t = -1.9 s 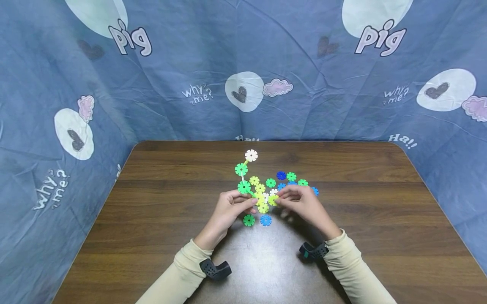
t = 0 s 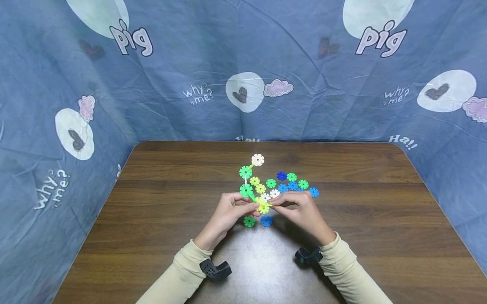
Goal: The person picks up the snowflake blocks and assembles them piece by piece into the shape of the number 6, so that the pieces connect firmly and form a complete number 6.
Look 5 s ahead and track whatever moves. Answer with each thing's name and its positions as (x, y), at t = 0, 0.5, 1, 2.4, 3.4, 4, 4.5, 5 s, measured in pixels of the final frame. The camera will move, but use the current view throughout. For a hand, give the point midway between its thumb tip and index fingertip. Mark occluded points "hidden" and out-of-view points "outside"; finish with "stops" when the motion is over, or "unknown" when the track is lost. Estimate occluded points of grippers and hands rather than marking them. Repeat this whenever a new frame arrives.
blue snowflake block: (266, 221) (266, 221) (266, 221) (268, 219) (277, 198) (277, 197) (275, 199) (274, 201)
right hand: (264, 205) (263, 202) (260, 218) (265, 218) (274, 197) (273, 197) (271, 199) (270, 201)

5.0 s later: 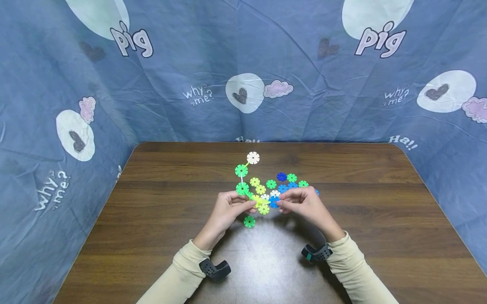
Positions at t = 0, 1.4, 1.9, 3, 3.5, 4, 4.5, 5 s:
snowflake block chain: (243, 188) (242, 190) (242, 184) (237, 176) (236, 174) stops
yellow snowflake block: (264, 202) (264, 205) (263, 201) (252, 198) (250, 196) stops
blue snowflake block: (274, 202) (272, 204) (272, 201) (260, 201) (259, 200) stops
right hand: (270, 202) (268, 203) (268, 202) (256, 204) (257, 209) (257, 209) (259, 211) (262, 212)

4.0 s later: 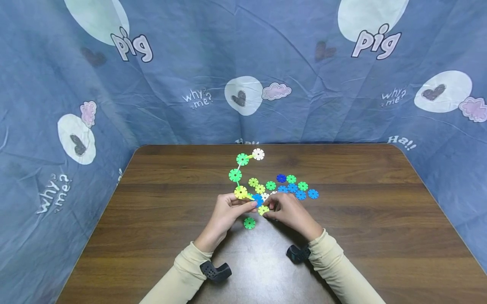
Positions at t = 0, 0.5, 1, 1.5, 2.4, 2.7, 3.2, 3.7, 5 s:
yellow snowflake block: (263, 210) (265, 213) (268, 214) (269, 197) (269, 200) (266, 202) (263, 203) (262, 198) (262, 198)
right hand: (257, 210) (259, 212) (262, 213) (265, 197) (262, 201) (260, 203) (258, 203) (255, 200) (245, 221)

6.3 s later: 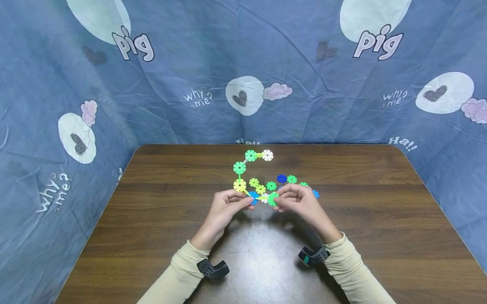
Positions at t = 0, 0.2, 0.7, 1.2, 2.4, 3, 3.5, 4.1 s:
snowflake block chain: (240, 168) (241, 169) (242, 170) (241, 170) (250, 161) stops
yellow snowflake block: (247, 193) (248, 194) (248, 195) (247, 195) (243, 185) (239, 180) stops
blue snowflake block: (253, 198) (254, 199) (255, 201) (254, 201) (245, 193) (241, 188) stops
yellow snowflake block: (263, 198) (263, 199) (263, 202) (262, 202) (253, 199) (249, 195) stops
green snowflake block: (273, 199) (272, 200) (272, 202) (271, 202) (262, 203) (257, 199) stops
right hand: (268, 198) (267, 199) (266, 201) (264, 201) (256, 203) (269, 196) stops

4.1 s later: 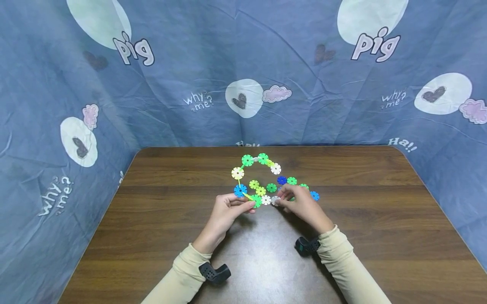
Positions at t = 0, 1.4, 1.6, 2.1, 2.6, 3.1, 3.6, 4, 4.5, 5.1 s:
snowflake block chain: (247, 160) (254, 163) (253, 162) (249, 160) (249, 160) (250, 161) (250, 161) (250, 161) (253, 162) (257, 163)
white snowflake block: (275, 201) (265, 204) (265, 202) (264, 200) (264, 200) (266, 201) (266, 201) (266, 202) (268, 204) (269, 206)
blue snowflake block: (315, 196) (315, 196) (315, 196) (315, 196) (315, 196) (315, 196) (314, 197) (293, 195) (282, 202) (282, 204)
right hand: (269, 200) (260, 205) (259, 203) (268, 195) (295, 194) (306, 195) (306, 196) (288, 196) (277, 201) (275, 202)

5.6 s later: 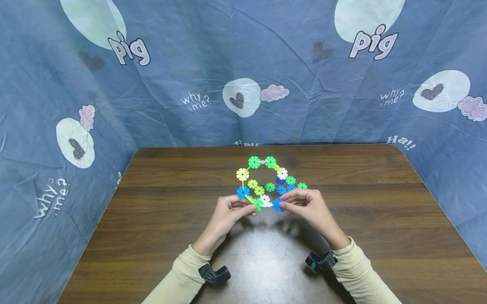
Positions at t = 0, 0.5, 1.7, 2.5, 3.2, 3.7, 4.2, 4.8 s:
yellow snowflake block: (243, 183) (244, 184) (245, 186) (244, 182) (239, 173) (232, 173) stops
blue snowflake block: (243, 193) (244, 193) (245, 195) (243, 190) (238, 182) (230, 181) stops
yellow snowflake block: (250, 199) (251, 200) (252, 202) (250, 198) (242, 190) (235, 190) stops
green snowflake block: (258, 204) (259, 205) (258, 208) (257, 204) (247, 198) (240, 198) stops
white snowflake block: (267, 204) (268, 206) (267, 208) (266, 206) (257, 200) (250, 200) stops
blue snowflake block: (279, 205) (279, 204) (277, 208) (275, 205) (267, 202) (259, 201) stops
right hand: (273, 202) (272, 202) (269, 205) (269, 202) (262, 203) (254, 203) (277, 185) (294, 187)

